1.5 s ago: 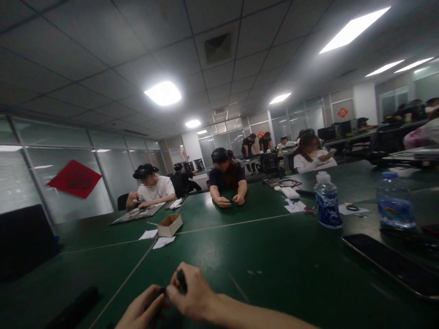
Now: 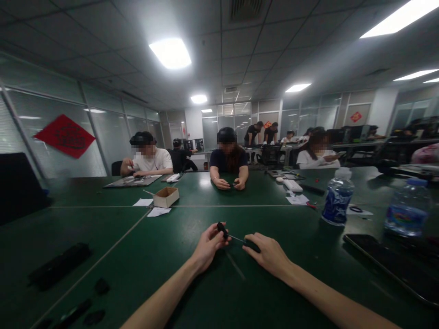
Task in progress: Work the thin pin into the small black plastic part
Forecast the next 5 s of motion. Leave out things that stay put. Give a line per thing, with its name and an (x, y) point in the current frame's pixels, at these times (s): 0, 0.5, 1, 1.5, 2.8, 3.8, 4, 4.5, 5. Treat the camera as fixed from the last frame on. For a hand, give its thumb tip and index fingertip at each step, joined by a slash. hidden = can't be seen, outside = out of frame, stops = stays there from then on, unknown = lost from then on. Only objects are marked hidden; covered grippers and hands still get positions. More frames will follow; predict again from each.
small black plastic part: (223, 229) (224, 231) (222, 231) (223, 234) (233, 243) (222, 233) (223, 234) (222, 237) (222, 238)
thin black-handled screwdriver: (246, 242) (246, 243) (246, 242) (246, 244) (254, 231) (248, 242) stops
left hand: (224, 231)/(224, 224) (226, 233)/(227, 228) (226, 232)/(228, 233) (226, 233)/(228, 231) (237, 243)/(237, 243) (228, 237)/(227, 226) (228, 236)/(225, 224) (225, 241)/(224, 227) (222, 242)/(219, 229)
right hand: (246, 247)/(244, 242) (246, 248)/(243, 243) (245, 246)/(243, 242) (244, 247)/(244, 248) (250, 232)/(250, 236) (245, 244)/(247, 246) stops

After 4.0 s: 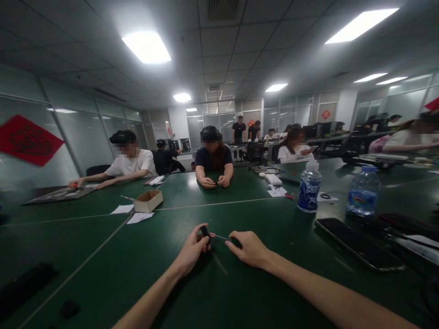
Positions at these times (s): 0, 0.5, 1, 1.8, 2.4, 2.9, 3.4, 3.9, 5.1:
left hand: (210, 236)/(209, 224) (207, 241)/(207, 227) (205, 242)/(202, 229) (208, 234)/(208, 232) (210, 232)/(210, 233) (210, 232)/(211, 233) (210, 232)/(211, 233) (212, 233)/(212, 234) (213, 235)/(213, 236)

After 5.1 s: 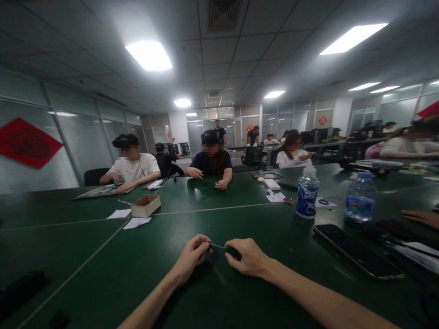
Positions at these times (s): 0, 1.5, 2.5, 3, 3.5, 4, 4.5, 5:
small black plastic part: (207, 246) (206, 247) (204, 241) (199, 239) (202, 240) stops
left hand: (211, 242)/(211, 243) (208, 242)/(209, 244) (207, 240)/(207, 235) (202, 233)/(204, 233) (203, 234)/(205, 226) (206, 239)/(206, 227) (208, 240)/(210, 233) (206, 238)/(209, 234)

